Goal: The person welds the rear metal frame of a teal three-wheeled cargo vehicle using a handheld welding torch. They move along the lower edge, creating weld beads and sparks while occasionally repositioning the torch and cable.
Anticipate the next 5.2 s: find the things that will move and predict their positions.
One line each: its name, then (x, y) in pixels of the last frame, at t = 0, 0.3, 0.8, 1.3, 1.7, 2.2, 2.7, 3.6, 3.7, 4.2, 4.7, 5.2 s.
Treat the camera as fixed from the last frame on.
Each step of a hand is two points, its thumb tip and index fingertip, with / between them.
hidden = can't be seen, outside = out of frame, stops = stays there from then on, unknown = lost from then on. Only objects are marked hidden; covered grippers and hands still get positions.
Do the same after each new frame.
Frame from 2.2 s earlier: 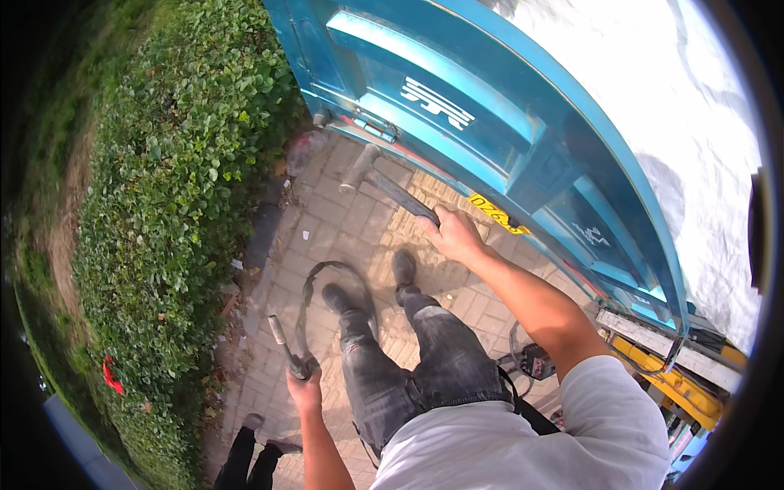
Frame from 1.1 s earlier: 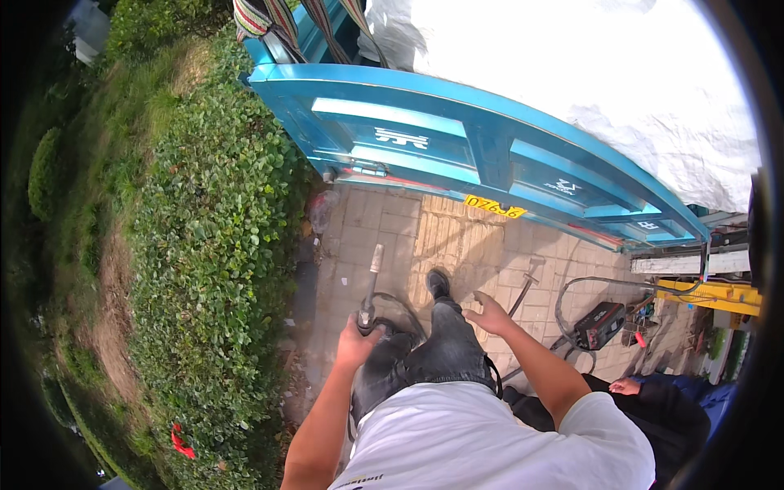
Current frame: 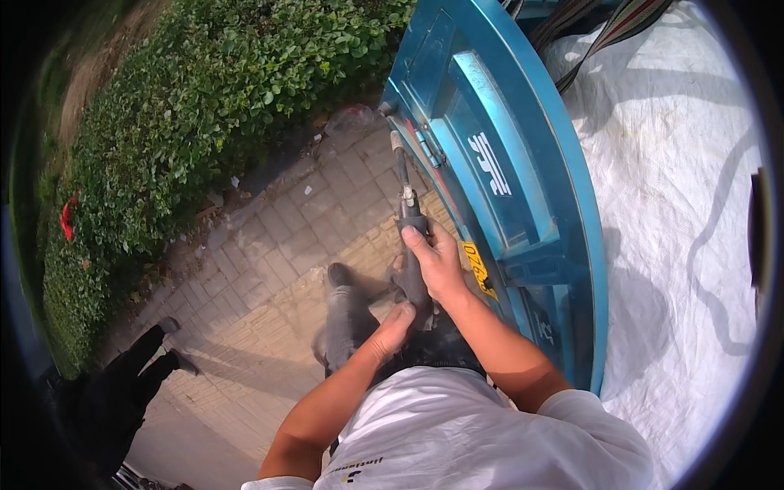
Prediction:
black welding torch with cable: (410, 206) (430, 212) (433, 188) (436, 181) (433, 181) stops
left hand: (404, 293)/(423, 295) (399, 226)/(417, 228) (440, 188)/(441, 188) (444, 180)/(443, 185) (443, 181)/(441, 186) (441, 182)/(439, 184) (437, 191)/(436, 194) (434, 187)/(430, 185) stops
right hand: (416, 225)/(411, 232) (429, 226)/(426, 242) (437, 213)/(449, 218) (438, 205)/(447, 214) (434, 207)/(442, 219) (434, 206)/(443, 215) (436, 211)/(445, 188) (427, 207)/(441, 185) stops

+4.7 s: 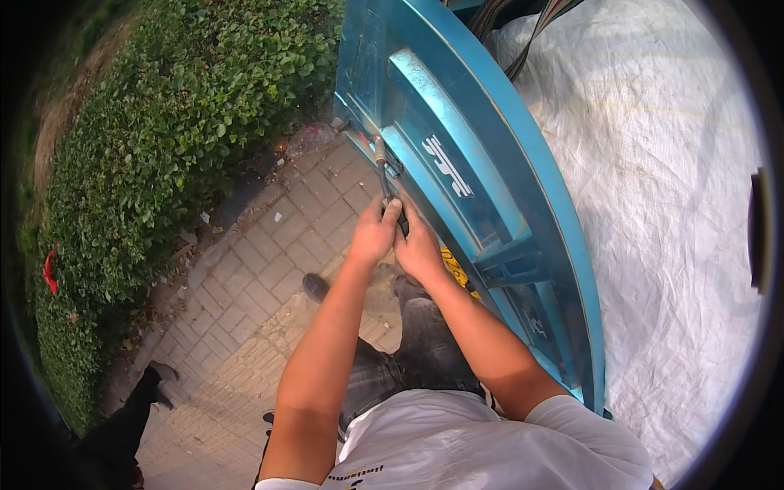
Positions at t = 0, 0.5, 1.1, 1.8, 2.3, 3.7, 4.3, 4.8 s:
left hand: (396, 201)/(394, 203) (394, 200)/(393, 200) (398, 202)/(396, 203) (393, 190)/(399, 190) (391, 187)/(396, 192) (386, 181)/(396, 191) (388, 179)/(397, 191) (387, 186)/(397, 195)

